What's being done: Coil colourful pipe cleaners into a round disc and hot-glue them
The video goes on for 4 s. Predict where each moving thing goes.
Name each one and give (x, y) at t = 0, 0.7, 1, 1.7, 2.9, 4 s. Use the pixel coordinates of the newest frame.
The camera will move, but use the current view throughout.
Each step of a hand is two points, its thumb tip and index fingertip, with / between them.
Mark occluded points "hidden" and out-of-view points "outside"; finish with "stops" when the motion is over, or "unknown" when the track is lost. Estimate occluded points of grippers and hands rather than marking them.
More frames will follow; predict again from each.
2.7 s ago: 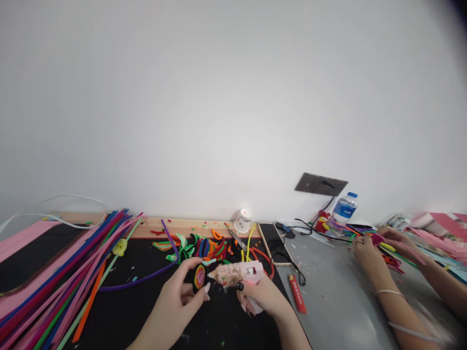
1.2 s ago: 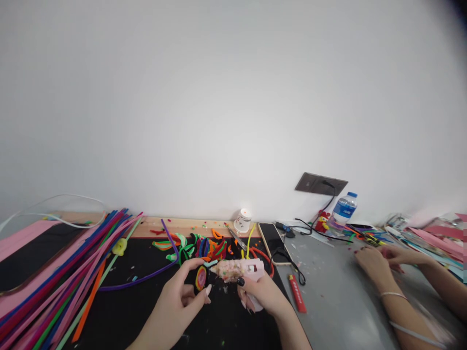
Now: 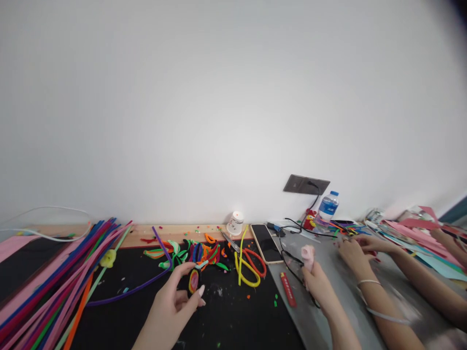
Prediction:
multicoloured coiled pipe cleaner disc: (193, 281) (195, 282) (195, 281) (196, 282) (196, 281) (204, 293)
left hand: (201, 283)/(195, 267) (203, 287)/(197, 270) (203, 287)/(199, 269) (203, 290)/(202, 269) (205, 290)/(200, 267) (200, 284)/(202, 278)

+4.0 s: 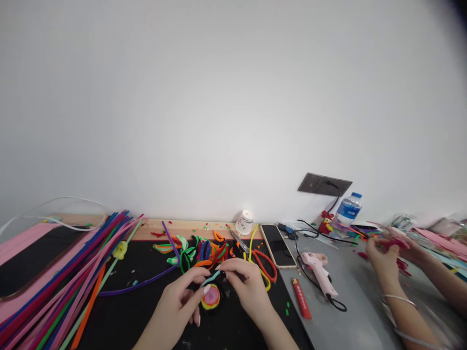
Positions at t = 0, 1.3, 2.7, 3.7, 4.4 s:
multicoloured coiled pipe cleaner disc: (211, 296) (210, 294) (206, 285) stops
left hand: (208, 285)/(210, 278) (205, 287)/(209, 293) (201, 281)/(202, 281) (202, 277)/(200, 270) (199, 275)/(200, 272)
right hand: (227, 271)/(217, 272) (227, 273)/(217, 274) (217, 284)/(210, 272) stops

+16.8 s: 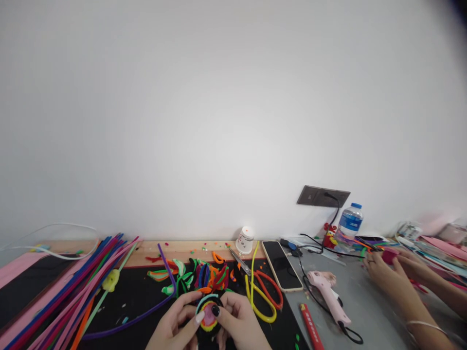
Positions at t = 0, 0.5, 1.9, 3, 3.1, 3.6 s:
multicoloured coiled pipe cleaner disc: (209, 315) (208, 322) (168, 283) (195, 304) (192, 300) (185, 290)
right hand: (215, 306)/(218, 316) (216, 311)/(219, 320) (250, 276)/(253, 260) (200, 348)/(198, 325) (206, 330)/(203, 342) (244, 290)/(244, 303)

